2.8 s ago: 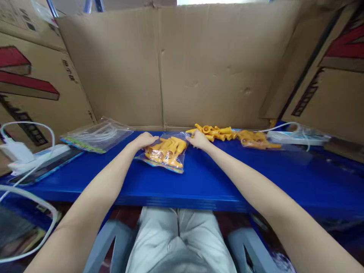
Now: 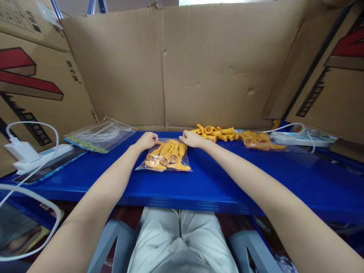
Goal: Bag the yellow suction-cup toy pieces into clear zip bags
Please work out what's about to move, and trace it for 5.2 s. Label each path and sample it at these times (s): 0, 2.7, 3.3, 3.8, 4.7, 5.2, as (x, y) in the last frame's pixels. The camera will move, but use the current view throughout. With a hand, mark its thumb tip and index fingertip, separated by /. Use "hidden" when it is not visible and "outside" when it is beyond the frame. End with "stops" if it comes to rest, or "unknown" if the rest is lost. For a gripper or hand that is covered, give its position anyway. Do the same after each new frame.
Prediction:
clear zip bag full of yellow toys: (166, 155) (254, 131) stops
clear zip bag with printed header: (101, 134) (101, 134) (101, 134) (101, 134) (144, 135) (154, 138)
yellow suction-cup toy piece: hidden (199, 139) (199, 139) (199, 139) (199, 139) (192, 137)
left hand: (152, 143)/(155, 144) (155, 133)/(159, 129) (156, 133)/(160, 131) (152, 139)/(147, 132) (158, 142)/(156, 144) (161, 138)/(158, 145)
right hand: (180, 138)/(182, 141) (238, 138)/(244, 129) (244, 137)/(248, 130) (221, 129)/(220, 118) (196, 143)/(192, 138) (198, 142)/(192, 141)

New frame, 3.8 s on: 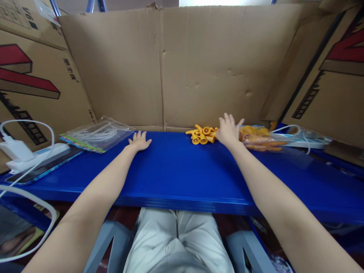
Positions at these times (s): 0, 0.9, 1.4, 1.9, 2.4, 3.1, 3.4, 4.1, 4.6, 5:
clear zip bag with printed header: (98, 134) (142, 135) (152, 138) (144, 136) (148, 136) (149, 136) (142, 136) (141, 137) (143, 137) (155, 136)
yellow suction-cup toy piece: (197, 140) (197, 139) (190, 138) (190, 138) (190, 138) (180, 143) (181, 143) (182, 141) (173, 138) (172, 138)
left hand: (150, 139)/(146, 132) (156, 142)/(155, 144) (159, 139)/(156, 145) (150, 140)/(145, 140) (155, 142)/(149, 148) (156, 143)/(152, 142) (152, 140)/(145, 141) (160, 143)/(158, 138) (157, 140)/(157, 141) (165, 139)/(166, 139)
right hand: (219, 129)/(218, 119) (194, 144)/(190, 139) (196, 143)/(190, 142) (195, 143)/(190, 140) (194, 143)/(190, 139) (186, 144)/(182, 139) (187, 146)/(186, 143) (187, 144)/(186, 142) (180, 141)/(179, 137) (173, 140)/(172, 138)

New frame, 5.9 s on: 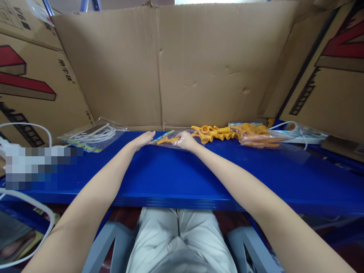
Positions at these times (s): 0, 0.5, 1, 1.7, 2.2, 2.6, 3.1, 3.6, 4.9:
clear zip bag with printed header: (173, 140) (174, 141) (173, 141) (160, 137) (161, 139) (161, 140) (161, 139) (162, 140) (156, 141)
yellow suction-cup toy piece: (168, 140) (166, 143) (165, 145) (154, 142) (153, 144) (153, 144) (153, 145) (153, 145) (144, 144)
yellow suction-cup toy piece: hidden hidden (200, 130) (198, 129) (193, 125) (180, 138) (177, 143) (193, 144) (190, 143)
left hand: (156, 131)/(157, 137) (161, 137)/(162, 139) (161, 139)/(162, 139) (150, 137)/(149, 140) (149, 138)/(151, 140) (148, 138)/(150, 141) (148, 138)/(151, 140) (151, 138)/(152, 138) (180, 145)/(177, 149)
right hand: (174, 142)/(175, 143) (170, 147)/(167, 142) (171, 147)/(166, 142) (197, 135)/(197, 131) (194, 130)/(193, 127) (185, 140)/(181, 137) (184, 146)/(179, 145) (197, 149)/(195, 146) (195, 149)/(196, 142)

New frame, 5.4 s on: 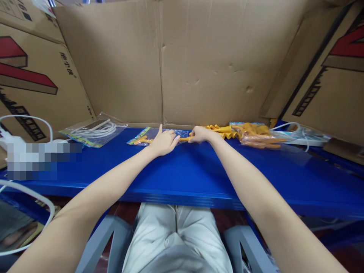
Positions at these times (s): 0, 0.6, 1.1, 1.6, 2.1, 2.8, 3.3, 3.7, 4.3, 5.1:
clear zip bag with printed header: (156, 137) (157, 139) (166, 144) (165, 142) (166, 141) (166, 141) (166, 140) (162, 138) stops
yellow suction-cup toy piece: (144, 140) (152, 143) (162, 147) (162, 143) (160, 143) (161, 144) (160, 143) (156, 141) (153, 141) (153, 141)
yellow suction-cup toy piece: (185, 140) (171, 139) (173, 139) (169, 135) (168, 135) (170, 136) (167, 134) (164, 134) (160, 133) (160, 133)
left hand: (179, 137)/(177, 140) (153, 128)/(152, 125) (165, 136)/(166, 135) (162, 134)/(161, 133) (161, 134)/(162, 134) (163, 135)/(163, 134) (162, 135)/(163, 135) (157, 134)/(156, 135) (153, 132)/(152, 134) (153, 133)/(151, 134)
right hand: (190, 143)/(193, 143) (179, 143)/(177, 141) (175, 142)/(173, 142) (174, 138)/(174, 137) (167, 146)/(162, 145) (174, 141)/(169, 135) (169, 146)/(165, 135) (187, 130)/(181, 131) (197, 136)/(195, 131) (198, 131)/(197, 125)

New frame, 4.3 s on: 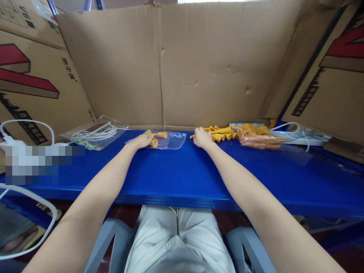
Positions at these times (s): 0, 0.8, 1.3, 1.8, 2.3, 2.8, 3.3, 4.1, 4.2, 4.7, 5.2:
yellow suction-cup toy piece: (196, 136) (197, 129) (193, 130) (182, 136) (181, 141) (179, 140) (192, 143) (184, 141) (181, 139) (178, 138) (178, 139)
right hand: (197, 137)/(195, 133) (198, 132)/(197, 126) (192, 123)/(191, 118) (187, 131)/(186, 128) (186, 144)/(186, 144) (185, 143)/(184, 143) (199, 145)/(194, 143) (190, 142)/(185, 142) (188, 141)/(183, 140) (185, 140)/(182, 139) (185, 140)/(182, 139)

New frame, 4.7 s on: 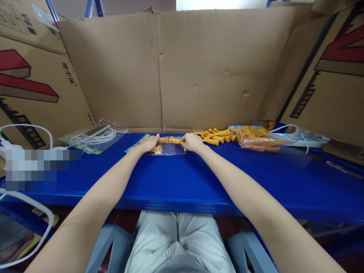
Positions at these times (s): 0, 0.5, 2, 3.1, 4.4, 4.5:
yellow suction-cup toy piece: (177, 141) (177, 142) (168, 140) stops
left hand: (158, 134)/(160, 138) (157, 131)/(160, 141) (146, 128)/(150, 134) unknown
right hand: (184, 143)/(181, 141) (184, 143)/(182, 142) (173, 147)/(170, 144) (171, 147)/(173, 141) (200, 142)/(201, 139) (200, 142)/(200, 138)

